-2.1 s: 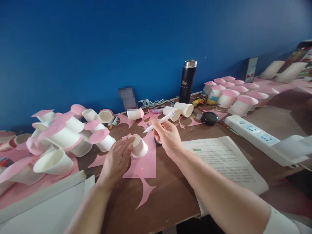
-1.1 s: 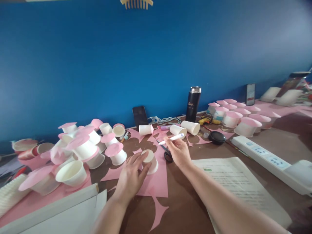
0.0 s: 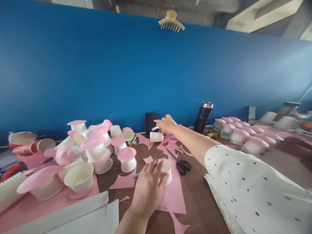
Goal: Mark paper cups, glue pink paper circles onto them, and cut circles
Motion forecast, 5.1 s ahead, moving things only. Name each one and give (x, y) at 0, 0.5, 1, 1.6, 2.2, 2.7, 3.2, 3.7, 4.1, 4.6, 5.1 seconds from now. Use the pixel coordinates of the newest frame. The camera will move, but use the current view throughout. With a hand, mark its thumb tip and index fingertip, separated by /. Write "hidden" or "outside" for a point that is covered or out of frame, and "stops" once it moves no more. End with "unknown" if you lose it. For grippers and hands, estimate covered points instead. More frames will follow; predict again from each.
white marker pen: (156, 128) (166, 124) (188, 152) (187, 172) (190, 166) (193, 152) (191, 154) (189, 156) (175, 181) (171, 183) (180, 175)
left hand: (165, 174)/(165, 162) (165, 174)/(165, 162) (166, 175)/(165, 162) (163, 172)/(165, 163) (165, 176)/(164, 162) (161, 173)/(161, 161) (161, 173)/(160, 161) (162, 172)/(162, 160) (161, 169)/(163, 160) (162, 168)/(162, 159) (165, 171)/(163, 160)
right hand: (159, 127)/(157, 128) (162, 128)/(163, 130) (183, 150)/(179, 154) (184, 180)/(178, 181) (186, 169)/(180, 169) (190, 152)/(189, 158) (186, 157)/(194, 164) (185, 160)/(190, 168) (174, 187)/(166, 185) (169, 187)/(161, 184) (179, 179)/(171, 180)

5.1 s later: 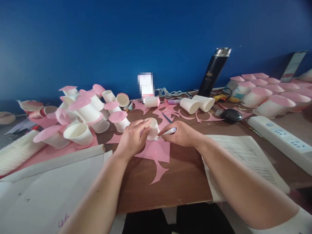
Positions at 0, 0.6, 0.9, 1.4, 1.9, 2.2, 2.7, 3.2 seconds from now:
white marker pen: (167, 133) (173, 122) (171, 123) (172, 121) (173, 125) (172, 124) (171, 119) (167, 117)
right hand: (165, 136)/(158, 137) (170, 126)/(166, 126) (169, 125)/(164, 124) (169, 125)/(164, 124) (169, 130)/(164, 131) (167, 129)/(170, 132) (166, 121)/(170, 126) (162, 120)/(165, 125)

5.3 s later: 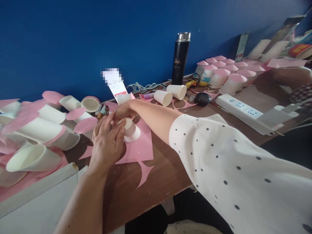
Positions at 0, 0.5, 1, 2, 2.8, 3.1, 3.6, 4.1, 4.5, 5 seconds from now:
white paper cup: (130, 130) (130, 130) (88, 119) (94, 118) (100, 114) (100, 114) (100, 114) (100, 114) (109, 115) (103, 93)
white marker pen: hidden (148, 98) (148, 103) (142, 110) (142, 113) (141, 114) (137, 116) (137, 117) (138, 116) (149, 104)
small lavender pen cap: hidden hidden (107, 141) (107, 141) (107, 141) (108, 140) (112, 132) (117, 139) stops
left hand: (123, 130)/(127, 121) (127, 132)/(126, 121) (99, 127)/(57, 114) (92, 124)/(80, 114) (96, 135)/(100, 131) (105, 142)/(109, 142) (112, 132)/(113, 132) (105, 129)/(108, 125) (115, 107)/(112, 108) (111, 108)/(111, 106)
right hand: (108, 110)/(113, 106) (141, 93)/(139, 94) (143, 102)/(140, 98) (137, 111)/(130, 97) (136, 113)/(129, 106) (134, 114)/(129, 107) (131, 116)/(127, 115) (132, 118)/(127, 113) (134, 118)/(128, 111) (144, 106)/(139, 93)

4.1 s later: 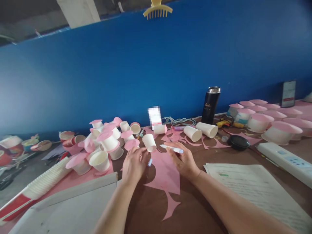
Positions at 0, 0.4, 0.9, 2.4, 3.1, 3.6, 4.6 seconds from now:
white paper cup: (149, 142) (152, 143) (158, 133) (150, 142) (159, 147) (162, 149) (154, 144)
white marker pen: (172, 149) (173, 148) (182, 141) (168, 161) (177, 148) (178, 148) (173, 154)
left hand: (146, 152)/(147, 149) (153, 135)/(151, 136) (155, 138)/(153, 136) (152, 146)/(161, 146) (168, 159)/(168, 150) (164, 153)/(167, 152) (157, 149)/(159, 147)
right hand: (168, 149)/(165, 144) (169, 149)/(166, 143) (178, 142)/(176, 131) (165, 161)/(157, 150) (171, 146)/(168, 135) (174, 145)/(172, 133) (165, 152)/(161, 148)

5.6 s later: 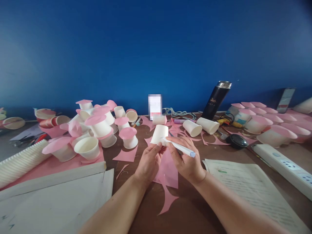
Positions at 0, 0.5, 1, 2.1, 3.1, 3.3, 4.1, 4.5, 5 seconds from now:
left hand: (162, 142)/(165, 141) (163, 142)/(166, 141) (163, 142)/(165, 141) (160, 142)/(163, 141) (157, 141)/(159, 136) (157, 141)/(160, 136) (157, 141)/(159, 137) (156, 141)/(157, 137) (155, 141)/(155, 138)

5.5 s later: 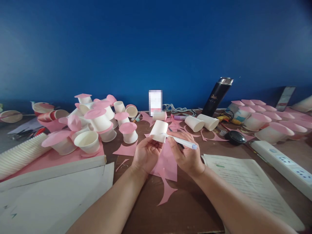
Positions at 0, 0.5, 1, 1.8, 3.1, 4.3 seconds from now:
white paper cup: (159, 131) (159, 131) (159, 131) (164, 137) (160, 133) (159, 132)
white marker pen: (182, 142) (182, 141) (186, 141) (188, 133) (182, 143) (180, 146)
left hand: (153, 136)/(154, 132) (153, 135)/(153, 134) (151, 135)/(151, 136) (166, 142)/(165, 140) (162, 138)/(161, 137) (158, 137)/(160, 136)
right hand: (171, 139)/(167, 134) (171, 139)/(168, 134) (175, 135)/(172, 130) (179, 129)/(181, 121) (172, 139)/(169, 139) (170, 141)/(168, 142)

